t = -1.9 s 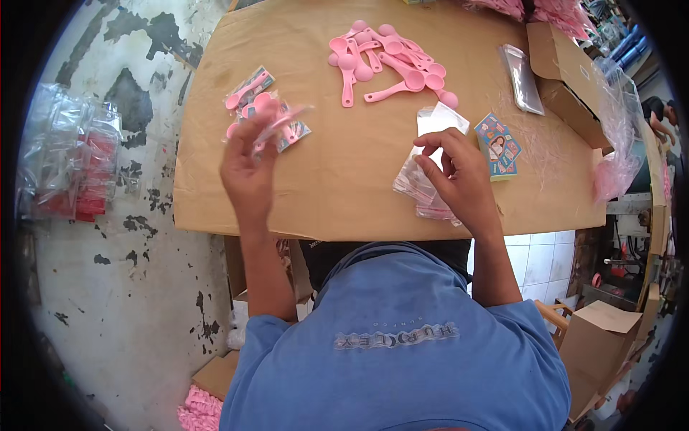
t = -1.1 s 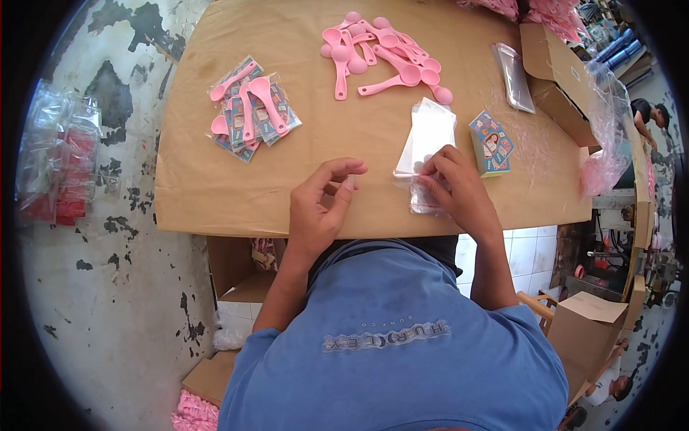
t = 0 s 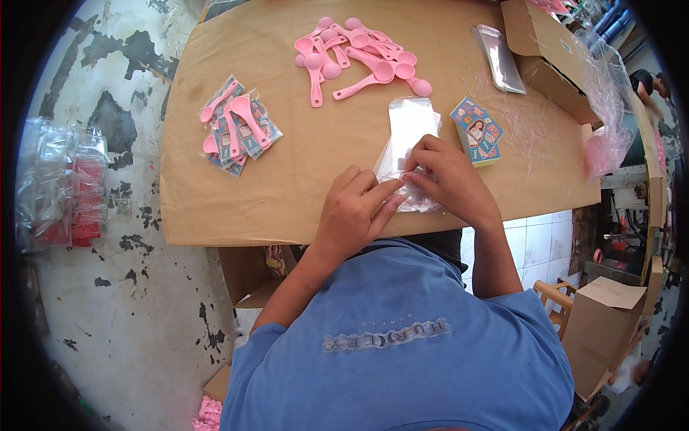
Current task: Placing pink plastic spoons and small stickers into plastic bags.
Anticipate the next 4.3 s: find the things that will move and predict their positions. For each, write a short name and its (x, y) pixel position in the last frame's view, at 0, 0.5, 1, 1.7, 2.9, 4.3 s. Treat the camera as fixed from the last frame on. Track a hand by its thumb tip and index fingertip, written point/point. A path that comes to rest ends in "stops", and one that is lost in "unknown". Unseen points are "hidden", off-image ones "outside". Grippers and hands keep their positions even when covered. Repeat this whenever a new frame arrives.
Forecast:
clear plastic bag: (402, 164) (399, 165) (349, 159) (309, 165) (370, 176) (287, 186)
blue sticker card: (477, 125) (477, 125) (474, 126) (406, 169) (360, 173) (281, 185)
left hand: (399, 197)/(398, 185) (383, 179)/(398, 176) (382, 170)/(389, 156) (342, 145)/(342, 135) (341, 148)/(335, 117) (252, 165)/(264, 152)
right hand: (410, 174)/(413, 169) (424, 170)/(423, 161) (490, 133)/(500, 122) (422, 175)/(417, 173) (374, 177)/(378, 174) (353, 97)/(332, 94)

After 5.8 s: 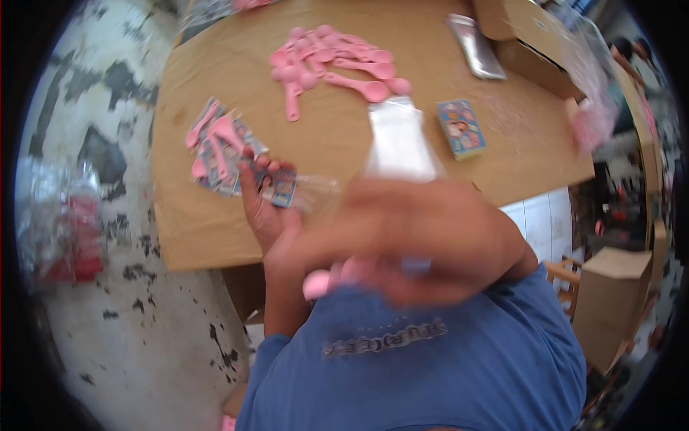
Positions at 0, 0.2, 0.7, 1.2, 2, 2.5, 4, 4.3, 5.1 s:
clear plastic bag: (286, 187) (262, 171) (310, 156) (335, 163) (386, 165) (353, 166) (359, 182) stops
blue sticker card: (274, 184) (248, 171) (292, 150) (326, 157) (369, 161) (355, 188) (359, 185) (363, 189) (362, 183)
pink plastic spoon: (339, 276) (365, 157) (315, 162) (320, 151) (357, 158) (354, 160) stops
left hand: (236, 169)/(246, 151) (206, 164)/(215, 144) (248, 140)/(264, 117) (303, 133)/(322, 117) (302, 140)/(333, 125) (358, 164)/(352, 136) (343, 169)/(346, 152) (336, 173)/(338, 157) (351, 186)/(339, 154)
right hand: (353, 266)/(331, 262) (410, 149)/(401, 137) (368, 169)/(370, 155) (357, 178)/(370, 137) (366, 182)/(343, 156) (378, 157)/(391, 117) (374, 155)/(369, 146) (375, 154)/(369, 152) (373, 171)/(387, 144)

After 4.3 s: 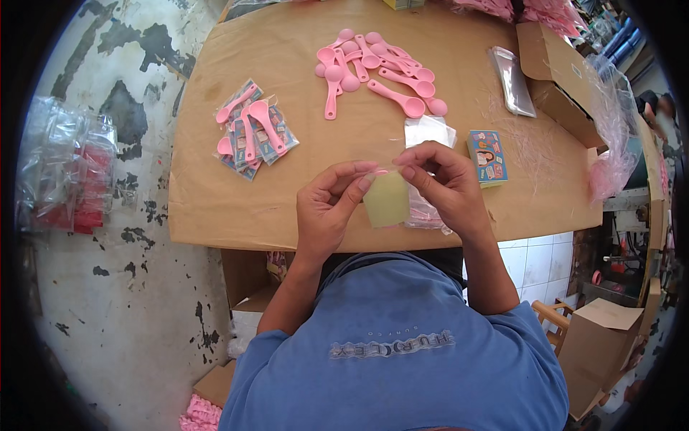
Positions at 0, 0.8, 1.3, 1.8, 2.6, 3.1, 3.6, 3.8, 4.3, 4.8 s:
clear plastic bag: (385, 196) (387, 191) (257, 119) (281, 119) stops
blue sticker card: (385, 199) (387, 193) (254, 125) (282, 123) stops
pink plastic spoon: (381, 173) (385, 174) (257, 117) (278, 116) stops
clear plastic bag: hidden hidden hidden (419, 186) (389, 167) (372, 164) (370, 155) (375, 156) (364, 153) (382, 168)
blue sticker card: (489, 156) (489, 156) (489, 156) (489, 156) (485, 155) (501, 146) (441, 171) (418, 167) (417, 184) (403, 178)
left hand: (365, 179)/(369, 163) (378, 194)/(372, 160) (256, 144)/(248, 120) (354, 182)/(358, 174) (387, 172)/(391, 162) (366, 163)/(371, 155) (370, 151)/(371, 140) (377, 155)/(377, 143) (365, 155)/(364, 144) (385, 166)/(386, 150)
right hand: (407, 168)/(400, 164) (403, 184)/(420, 160) (430, 178)/(433, 158) (433, 190)/(437, 183) (491, 159)/(504, 164) (516, 149)/(516, 149) (463, 173)/(459, 169) (440, 175)/(436, 170) (439, 187)/(433, 181) (425, 182)/(420, 175)

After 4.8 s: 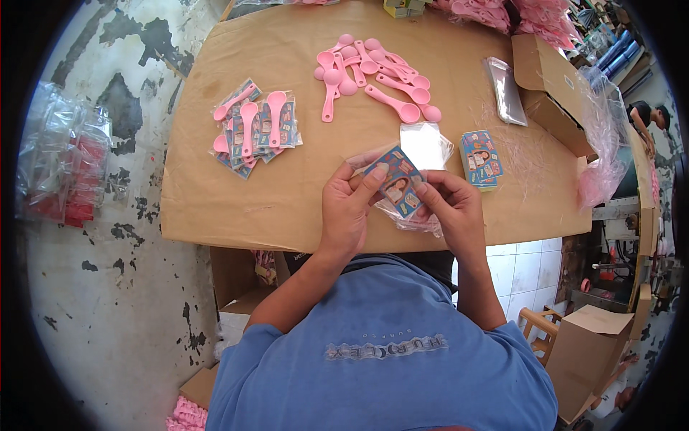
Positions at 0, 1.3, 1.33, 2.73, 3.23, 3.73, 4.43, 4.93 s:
clear plastic bag: (377, 170) (350, 183) (349, 183) (287, 193) (286, 192) (280, 191) (317, 162) (346, 175)
blue sticker card: (397, 181) (349, 184) (348, 183) (282, 192) (283, 191) (277, 188) (295, 155) (338, 169)
pink plastic spoon: hidden hidden hidden hidden hidden (481, 53) (359, 165) (330, 158)
left hand: (380, 168)/(381, 153) (350, 166)/(348, 128) (349, 165)/(349, 128) (261, 168)/(276, 151) (263, 169)/(279, 151) (261, 167)/(275, 152) (265, 140)/(280, 116) (323, 145)/(343, 128)
right hand: (419, 185)/(413, 178) (372, 183)/(390, 185) (371, 182)/(390, 183) (416, 55)/(416, 51) (373, 90)/(375, 81) (482, 41)/(480, 35) (407, 172)/(407, 166) (370, 190)/(384, 175)

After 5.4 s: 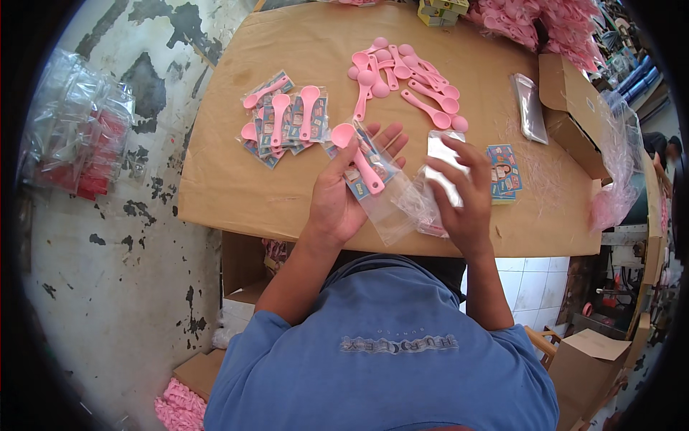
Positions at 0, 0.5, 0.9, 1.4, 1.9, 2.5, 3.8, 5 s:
clear plastic bag: (368, 178) (404, 186) (397, 184) (400, 195) (395, 203) (399, 205) (403, 197) (392, 184)
blue sticker card: (361, 165) (403, 199) (393, 207) (397, 217) (392, 219) (394, 223) (402, 206) (392, 186)
pink plastic spoon: (357, 157) (406, 165) (396, 179) (403, 193) (397, 196) (404, 199) (402, 181) (388, 159)
left hand: (350, 135)/(379, 123) (380, 155)/(401, 140) (407, 184)/(400, 148) (412, 199)/(405, 152) (406, 201)/(403, 165) (406, 203)/(402, 157) (390, 185)/(396, 170) (384, 193)/(388, 167)
right hand: (436, 180)/(433, 162) (416, 190)/(427, 144) (436, 172)/(453, 147) (422, 162)/(428, 150) (480, 143)/(487, 135) (424, 167)/(428, 157) (426, 183)/(424, 177) (411, 202)/(422, 178)

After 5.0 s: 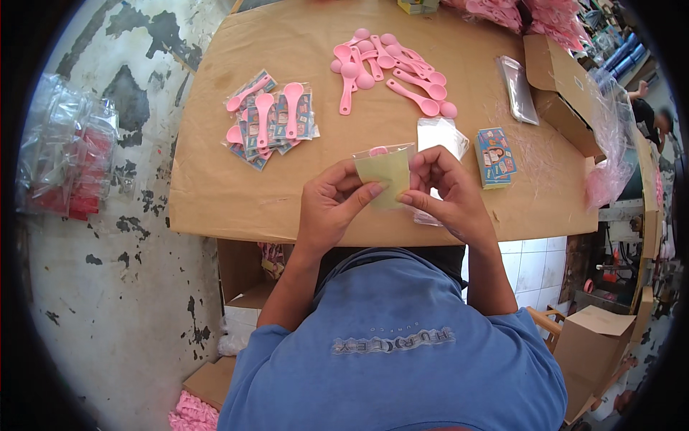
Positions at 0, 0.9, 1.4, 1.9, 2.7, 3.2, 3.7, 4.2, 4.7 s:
clear plastic bag: (384, 177) (268, 110) stops
blue sticker card: (384, 179) (270, 113) stops
pink plastic spoon: (379, 152) (266, 107) stops
clear plastic bag: hidden hidden hidden hidden (405, 170) (380, 165) (349, 145) (371, 159) (389, 159)
blue sticker card: (496, 153) (496, 153) (496, 153) (496, 153) (521, 146) (421, 175) (422, 174) (411, 180) (398, 164)
left hand: (378, 187)/(379, 159) (318, 156)/(319, 116) (357, 77)/(419, 37) (455, 213)/(470, 192) (402, 153)/(395, 148) (373, 141)/(373, 148) (355, 140)/(355, 129) (383, 155)/(387, 140) (405, 173)/(405, 159)
right hand: (405, 194)/(415, 168) (565, 137)/(573, 126) (426, 305)/(403, 181) (538, 129)/(549, 122) (520, 148)/(518, 151) (435, 173)/(429, 180) (430, 179)/(424, 178) (417, 185)/(412, 185) (425, 180)/(423, 172)

